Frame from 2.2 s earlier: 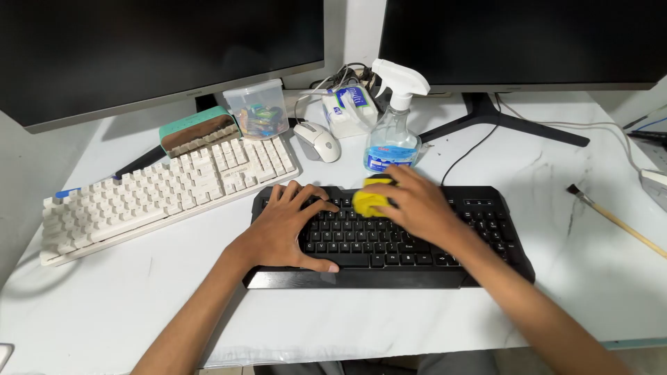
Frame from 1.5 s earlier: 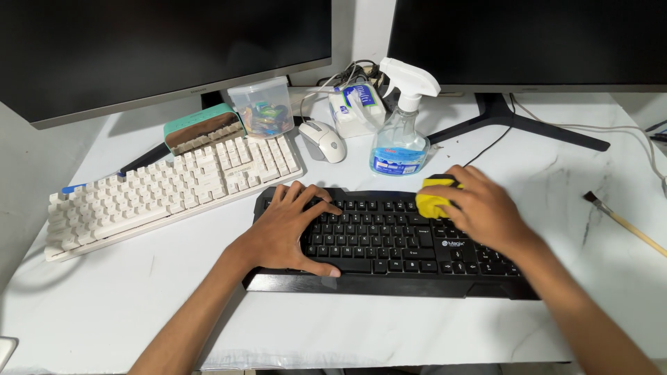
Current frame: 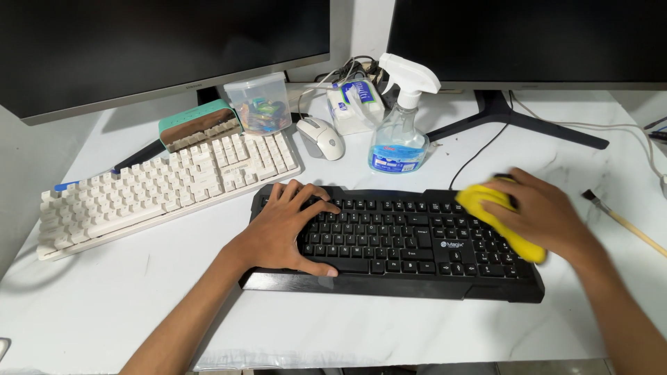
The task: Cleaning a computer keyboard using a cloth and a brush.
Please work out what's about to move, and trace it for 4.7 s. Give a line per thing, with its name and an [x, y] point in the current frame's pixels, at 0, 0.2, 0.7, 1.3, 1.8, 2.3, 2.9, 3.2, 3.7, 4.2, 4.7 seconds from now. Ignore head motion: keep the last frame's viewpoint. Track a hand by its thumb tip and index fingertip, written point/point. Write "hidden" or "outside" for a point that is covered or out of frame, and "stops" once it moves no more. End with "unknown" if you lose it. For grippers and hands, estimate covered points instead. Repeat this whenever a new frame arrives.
yellow and grey cloth: [496, 217] [449, 206] [450, 201] [476, 208] [455, 230] [415, 274] [346, 282] [310, 219] [283, 196] [285, 275] [315, 241]
left hand: [330, 279]/[333, 214] [330, 281]/[334, 214] [396, 211]/[391, 199] [315, 186]/[297, 197] [310, 202]/[307, 198] [279, 165]/[287, 175] [237, 151]/[262, 156] [241, 154]/[243, 144] [220, 146]/[241, 145] [240, 156]/[265, 170] [270, 170]/[276, 184]
right hand: [485, 206]/[484, 187] [438, 200]/[437, 178] [441, 186]/[437, 171] [463, 196]/[461, 178] [447, 223]/[432, 202] [408, 278]/[386, 250] [338, 287]/[324, 258] [301, 212]/[288, 191] [269, 184]/[272, 169] [268, 262]/[264, 239] [306, 244]/[292, 216]

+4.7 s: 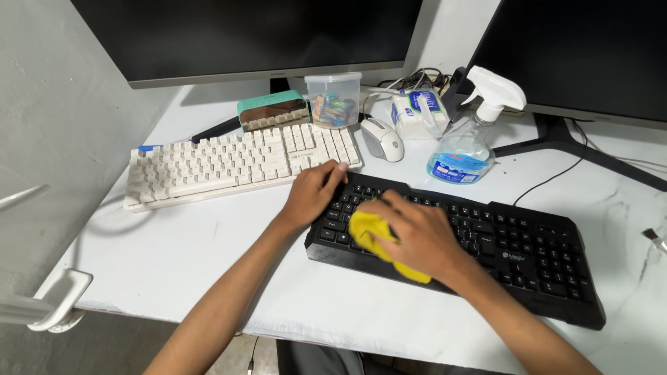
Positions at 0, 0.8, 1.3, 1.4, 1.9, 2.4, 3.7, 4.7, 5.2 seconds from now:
yellow and grey cloth: [379, 240] [376, 262] [360, 283] [394, 293] [519, 288] [471, 257] [343, 190] [368, 191] [469, 222]
left hand: [343, 166]/[342, 181] [353, 188]/[351, 177] [350, 187]/[349, 176] [350, 186]/[347, 175] [365, 193]/[352, 177] [374, 220]/[373, 184] [284, 136]/[317, 133] [343, 170]/[338, 155] [366, 210]/[369, 192]
right hand: [369, 241]/[362, 212] [371, 253]/[359, 233] [348, 298]/[340, 265] [385, 304]/[373, 272] [513, 281]/[501, 250] [463, 249]/[445, 228] [335, 173]/[334, 158] [361, 172]/[360, 161] [463, 203]/[469, 187]

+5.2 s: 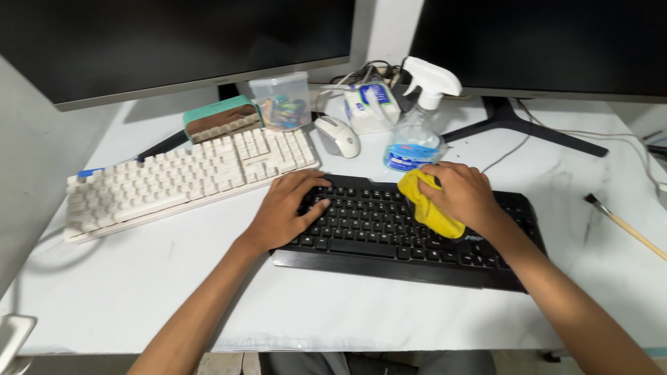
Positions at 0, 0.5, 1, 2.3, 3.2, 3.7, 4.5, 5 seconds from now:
yellow and grey cloth: [427, 204] [552, 221] [554, 265] [433, 216] [441, 209] [373, 202] [386, 254] [309, 277]
left hand: [325, 204]/[326, 185] [327, 203]/[328, 184] [330, 208]/[326, 189] [334, 210]/[336, 185] [329, 197]/[334, 183] [320, 184]/[331, 181] [321, 187]/[329, 185] [276, 154]/[328, 173]
right hand: [420, 186]/[425, 170] [547, 201]/[553, 189] [553, 244]/[556, 227] [424, 201]/[429, 189] [430, 207]/[434, 189] [358, 201]/[366, 181] [370, 249]/[370, 229] [311, 284]/[295, 267]

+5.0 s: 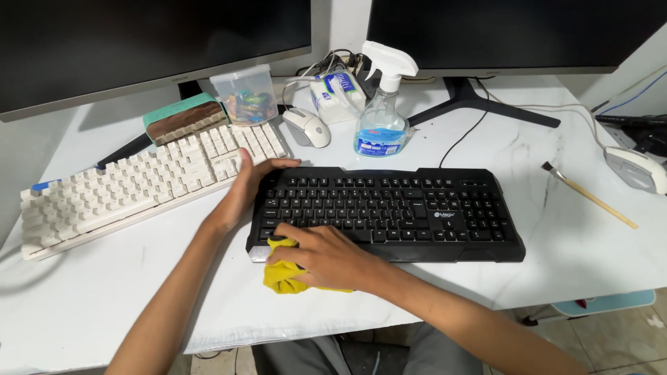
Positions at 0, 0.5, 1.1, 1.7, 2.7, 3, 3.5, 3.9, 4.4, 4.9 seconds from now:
black keyboard: [385, 215] [385, 215] [385, 215] [385, 215] [388, 204] [383, 193] [548, 71] [527, 129] [508, 178] [525, 231]
yellow and grey cloth: [290, 270] [322, 221] [466, 232] [582, 241] [584, 235] stops
left hand: [241, 149]/[299, 165] [247, 154]/[299, 173] [303, 195]/[308, 185] [460, 287]/[463, 238] [457, 216]/[482, 195] [464, 180]/[483, 156] [607, 48]/[568, 38] unknown
right hand: [291, 276]/[274, 261] [316, 211]/[314, 194] [477, 226]/[473, 207] [614, 234]/[619, 221] [519, 295]/[515, 292] [516, 279]/[514, 262] [495, 249]/[487, 214] [500, 215]/[467, 191] [580, 204]/[558, 201] [579, 194]/[578, 209]

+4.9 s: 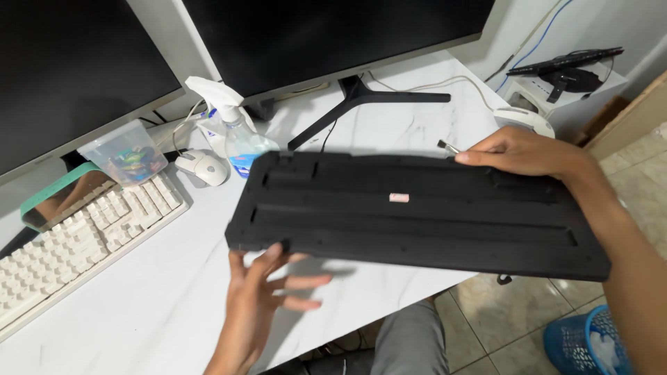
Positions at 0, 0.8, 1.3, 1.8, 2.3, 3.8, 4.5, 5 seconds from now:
black keyboard: [412, 214] [376, 210] [371, 211] [375, 209] [364, 204] stops
yellow and grey cloth: [471, 199] [471, 199] [471, 199] [523, 257] [635, 199] [396, 175] [316, 194] [335, 161]
left hand: [277, 236]/[261, 235] [299, 309]/[305, 304] [361, 257]/[363, 215] [361, 255]/[362, 215] [361, 251]/[358, 212] [270, 255]/[233, 183] [258, 281]/[233, 190] [258, 280]/[237, 189]
right hand: [458, 161]/[467, 173] [403, 159]/[405, 158] [505, 193]/[506, 167] [550, 239]/[552, 194] outside [398, 181]/[392, 152] [325, 191]/[324, 194] [332, 162]/[345, 142]

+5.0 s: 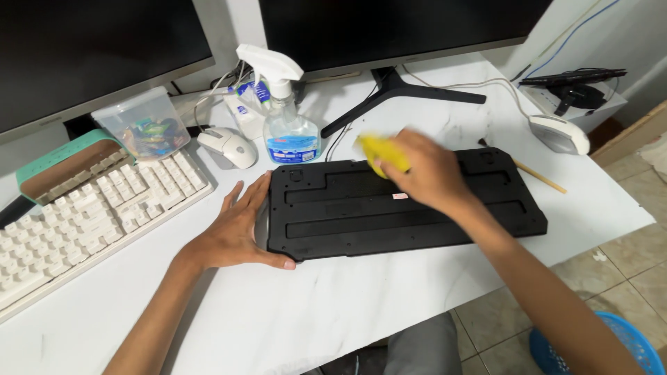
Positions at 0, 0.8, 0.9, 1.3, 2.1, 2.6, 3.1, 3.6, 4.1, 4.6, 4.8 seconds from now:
yellow and grey cloth: [384, 155] [285, 180] [272, 181] [281, 187] [273, 221] [285, 217] [271, 212] [267, 239] [283, 260] [294, 272] [314, 271]
left hand: [290, 273]/[266, 176] [288, 269]/[265, 176] [287, 269]/[268, 182] [286, 266]/[258, 167] [288, 270]/[258, 163] [284, 273]/[258, 161] [280, 274]/[258, 161] [280, 276]/[258, 165] [271, 274]/[265, 168] [277, 280]/[272, 175] [277, 274]/[276, 177]
right hand: [379, 156]/[391, 136] [307, 182]/[285, 171] [286, 184]/[268, 173] [298, 190]/[276, 176] [293, 219]/[263, 217] [299, 230]/[296, 208] [286, 224]/[280, 209] [280, 248]/[276, 234] [293, 269]/[288, 255] [313, 278]/[281, 269] [330, 278]/[301, 270]

